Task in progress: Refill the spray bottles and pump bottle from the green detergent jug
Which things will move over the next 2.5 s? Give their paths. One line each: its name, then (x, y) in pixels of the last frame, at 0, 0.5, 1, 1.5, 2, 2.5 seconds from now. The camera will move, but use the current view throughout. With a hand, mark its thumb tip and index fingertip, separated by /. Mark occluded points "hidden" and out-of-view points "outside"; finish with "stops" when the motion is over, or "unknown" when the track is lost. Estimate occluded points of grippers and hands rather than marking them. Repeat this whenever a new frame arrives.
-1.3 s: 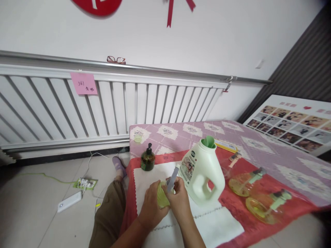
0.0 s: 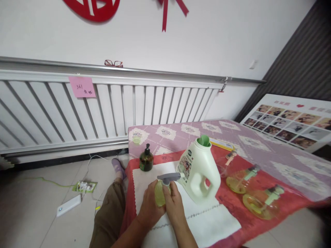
left hand: (165, 200)/(159, 180) (157, 205)/(158, 180) (166, 190)/(165, 180) (165, 188)/(170, 182) (165, 188)/(164, 178) (163, 189)/(161, 181)
right hand: (164, 184)/(161, 180) (161, 185)/(161, 182) (162, 184)/(168, 183) (164, 190)/(165, 175) (168, 186)/(164, 177) (164, 188)/(168, 184)

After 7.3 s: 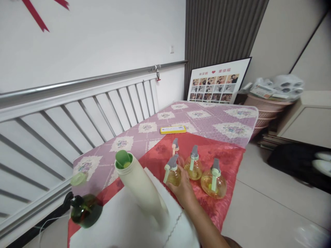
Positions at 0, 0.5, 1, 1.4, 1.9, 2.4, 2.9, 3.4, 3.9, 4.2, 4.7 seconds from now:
round yellow spray bottle with grey trigger head: (174, 176) (173, 175) (167, 176) stops
dark green pump bottle: (87, 210) (87, 210) (87, 210) (87, 210) (87, 210) (85, 205) outside outside outside stops
black pump head with tube: (77, 202) (77, 202) (77, 202) (77, 202) (77, 202) (74, 195) (91, 242) outside outside outside outside
light green detergent jug: (142, 191) (142, 191) (142, 191) (142, 191) (142, 191) (138, 191) (135, 194) (98, 222) stops
right hand: (169, 181)/(176, 165) (168, 180)/(176, 163) (174, 187)/(183, 171) (170, 215)/(177, 197) (155, 216)/(159, 199) (152, 214)/(158, 200) (151, 215)/(158, 200) outside/(128, 237) outside/(99, 239) outside/(102, 240) outside/(106, 233)

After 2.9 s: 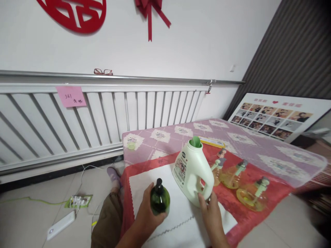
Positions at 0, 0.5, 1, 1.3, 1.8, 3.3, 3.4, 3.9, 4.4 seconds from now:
dark green pump bottle: (160, 200) (162, 207) stops
black pump head with tube: (159, 185) (164, 195) (164, 196) (165, 196) (166, 195) (173, 165) (164, 161) (148, 179) (147, 180)
left hand: (162, 213)/(152, 183) (162, 220)/(156, 192) (163, 218)/(157, 193) (164, 216)/(156, 192) (164, 216)/(156, 193) (162, 223)/(156, 192) stops
right hand: (200, 192)/(202, 187) (179, 206)/(186, 194) (162, 197)/(167, 186) (162, 200)/(167, 188) (161, 200)/(169, 185) (168, 170)/(170, 162) (162, 167)/(162, 160) (147, 177)/(148, 174) (191, 180)/(192, 174)

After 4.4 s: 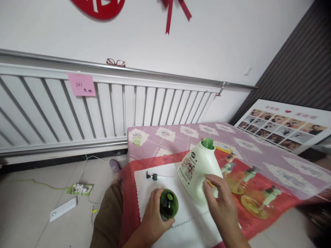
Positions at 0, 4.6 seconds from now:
dark green pump bottle: (168, 205) (166, 193)
light green detergent jug: (201, 172) (237, 221)
left hand: (167, 219)/(162, 190) (167, 206)/(160, 180)
right hand: (203, 183)/(205, 177) (215, 191)/(222, 191)

